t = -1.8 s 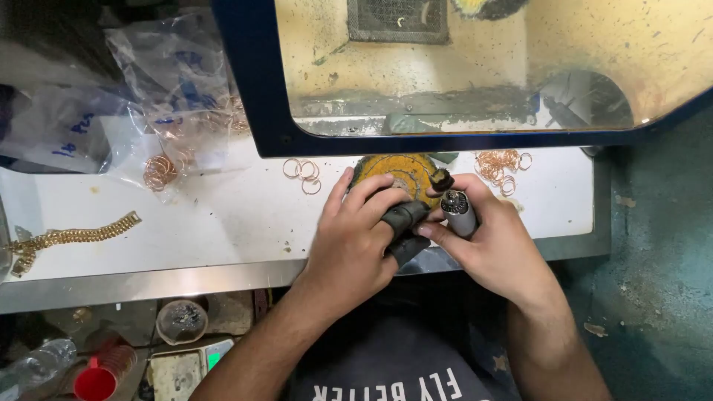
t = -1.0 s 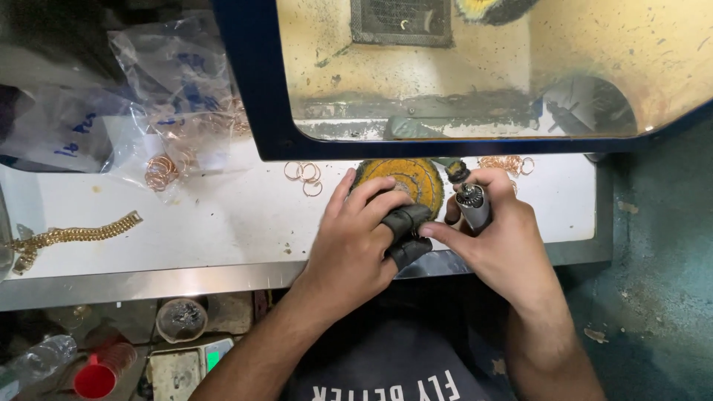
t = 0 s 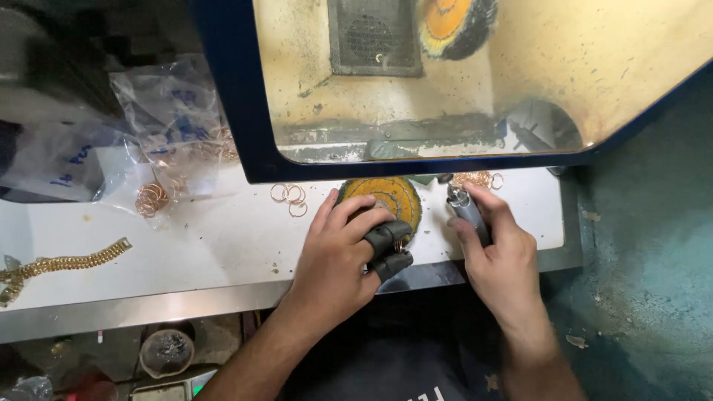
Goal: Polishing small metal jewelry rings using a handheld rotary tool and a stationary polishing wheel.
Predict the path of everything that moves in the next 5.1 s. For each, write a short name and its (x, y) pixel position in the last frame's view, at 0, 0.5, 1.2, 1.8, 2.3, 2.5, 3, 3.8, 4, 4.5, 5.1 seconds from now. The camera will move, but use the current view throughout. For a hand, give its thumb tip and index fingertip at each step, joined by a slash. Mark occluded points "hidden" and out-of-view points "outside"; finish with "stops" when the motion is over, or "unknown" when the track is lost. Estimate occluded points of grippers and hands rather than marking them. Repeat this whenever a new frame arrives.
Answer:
grey handheld rotary tool: (467, 213) (447, 202) (455, 246) (441, 242) stops
left hand: (407, 260)/(400, 234) (405, 255)/(394, 236) (407, 255)/(396, 236) (394, 252)/(394, 238) (377, 253)/(395, 236) (374, 255)/(394, 238) (376, 254)/(392, 239) (390, 252)/(394, 238) stops
right hand: (455, 221)/(469, 188) (431, 205)/(454, 189) (432, 254)/(452, 231) (421, 248)/(431, 228) stops

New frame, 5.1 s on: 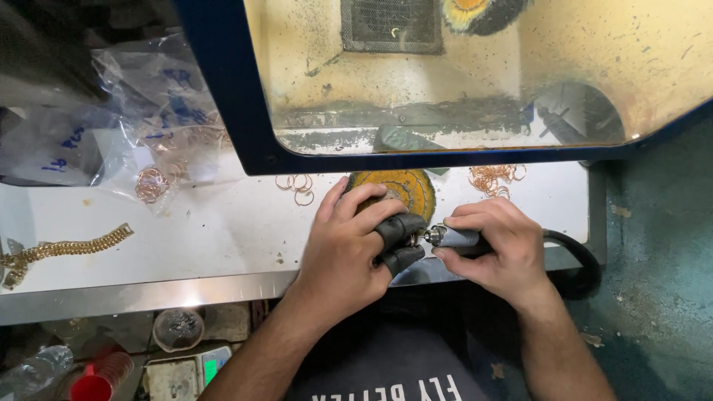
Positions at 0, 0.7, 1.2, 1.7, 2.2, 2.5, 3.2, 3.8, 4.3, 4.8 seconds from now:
grey handheld rotary tool: (455, 237) (453, 237) (453, 237) (453, 237) (455, 240) (455, 239) (492, 231) stops
small bunch of copper rings: (413, 238) (413, 239) (413, 239) (414, 239) (414, 240) (415, 240) (413, 240) (412, 242) (413, 254) (312, 200)
left hand: (402, 248)/(407, 231) (393, 247)/(401, 233) (400, 247)/(402, 233) (385, 250)/(401, 233) (378, 254)/(400, 235) (387, 251)/(404, 232) (402, 250)/(402, 233) (408, 250)/(414, 223) (409, 258)/(413, 238) (291, 225)/(290, 203)
right hand: (435, 242)/(446, 221) (432, 243)/(445, 222) (430, 244)/(444, 221) (431, 243)/(443, 222) (434, 244)/(447, 223) (433, 244)/(445, 223) (467, 235)/(500, 218) (471, 226)/(500, 216) stops

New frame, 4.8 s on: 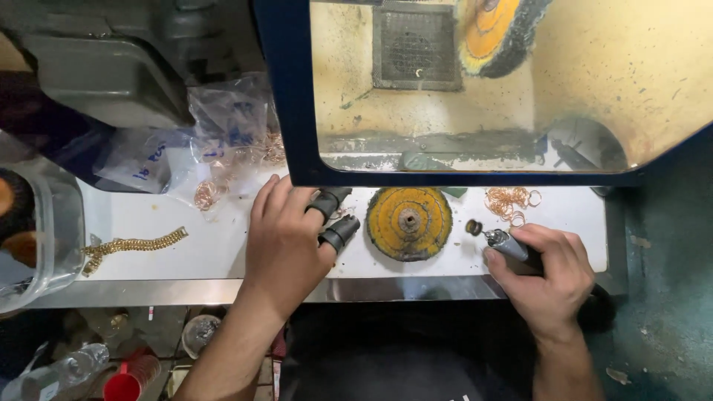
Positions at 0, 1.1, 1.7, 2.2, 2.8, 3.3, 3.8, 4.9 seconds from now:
grey handheld rotary tool: (508, 246) (563, 260) (482, 283) (560, 237) (557, 227) (489, 233) (461, 236) (465, 226)
small bunch of copper rings: hidden hidden hidden hidden (527, 229) (450, 242) (434, 234) (427, 253)
left hand: (319, 234)/(320, 215) (438, 327)/(447, 265) (433, 342)/(430, 281) (361, 283)/(384, 246) (360, 277)/(389, 247) (392, 271)/(391, 232) (402, 269)/(401, 244) (433, 256)/(424, 242)
right hand: (487, 245)/(515, 235) (522, 259)/(534, 238) (442, 290)/(439, 267) (529, 235)/(550, 214) (533, 221)/(536, 217) (453, 243)/(482, 211) (447, 240)/(445, 213) (434, 250)/(464, 211)

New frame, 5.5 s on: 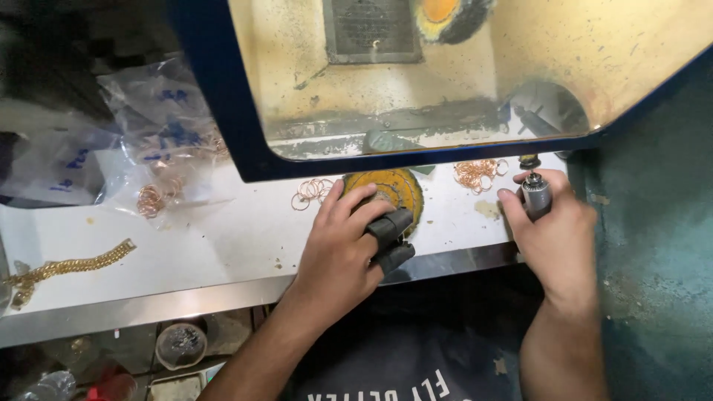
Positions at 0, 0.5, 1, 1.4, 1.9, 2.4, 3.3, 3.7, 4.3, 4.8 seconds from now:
grey handheld rotary tool: (536, 194) (526, 184) (465, 212) (448, 207) (466, 207) (449, 214) (440, 215) (452, 222) (446, 243) (436, 245)
left hand: (407, 250)/(392, 231) (409, 253)/(391, 219) (404, 255)/(388, 226) (404, 247)/(391, 227) (408, 247)/(390, 226) (401, 245)/(390, 226) (383, 247)/(388, 227) (386, 244)/(387, 225) (390, 242)/(388, 223) (382, 237)/(389, 223)
right hand: (505, 194)/(527, 179) (500, 190)/(516, 171) (432, 221)/(448, 201) (420, 219)/(437, 193) (434, 213)/(440, 189) (429, 223)/(443, 200) (416, 216)/(437, 192) (419, 221)/(432, 198) (417, 237)/(432, 224) (413, 245)/(421, 225)

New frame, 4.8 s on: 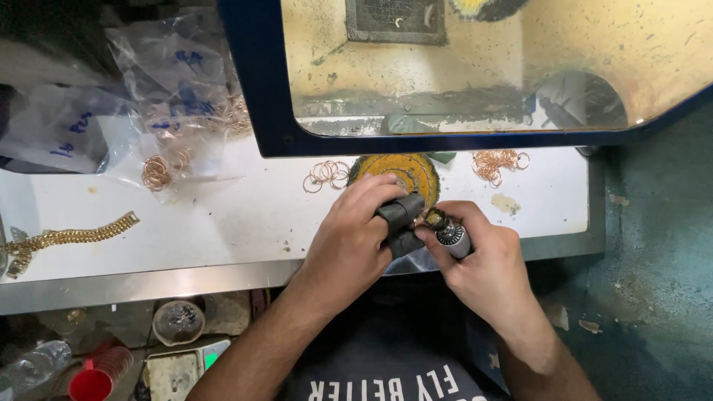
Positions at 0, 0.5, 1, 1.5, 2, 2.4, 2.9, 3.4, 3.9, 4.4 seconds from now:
grey handheld rotary tool: (452, 237) (473, 221) (465, 221) (469, 226) (469, 221) (465, 222) (463, 213) (474, 201) (478, 195) (485, 194)
left hand: (395, 226)/(404, 212) (388, 234)/(399, 221) (383, 234)/(397, 221) (389, 227)/(396, 223) (390, 226)/(395, 223) (392, 226)/(398, 221) (387, 230)/(396, 224) (390, 241)/(397, 226) (402, 236)/(398, 227) (420, 239)/(399, 225)
right hand: (427, 236)/(438, 216) (435, 221)/(445, 192) (427, 229)/(438, 194) (432, 225)/(450, 211) (431, 222)/(451, 209) (428, 225)/(444, 204) (426, 226)/(440, 197) (423, 225)/(455, 189) (434, 218)/(483, 169) (470, 205)/(496, 184)

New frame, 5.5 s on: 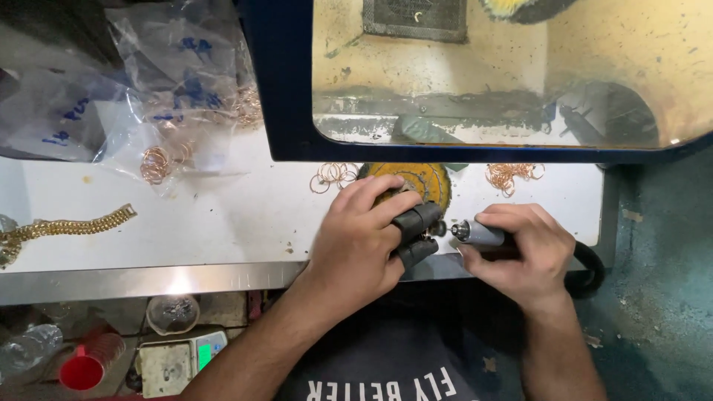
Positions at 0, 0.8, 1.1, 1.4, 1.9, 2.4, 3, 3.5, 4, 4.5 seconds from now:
grey handheld rotary tool: (480, 233) (468, 232) (469, 235) (471, 234) (467, 232) (467, 234) (467, 234) (469, 234) (465, 233) (476, 234)
right hand: (450, 240)/(479, 216) (445, 237)/(463, 215) (447, 237)/(463, 216) (449, 237)/(465, 215) (446, 235)/(463, 216) (444, 238)/(462, 216) (445, 236)/(462, 215) (445, 237)/(465, 216) (445, 238)/(459, 217) (452, 236)/(469, 215)

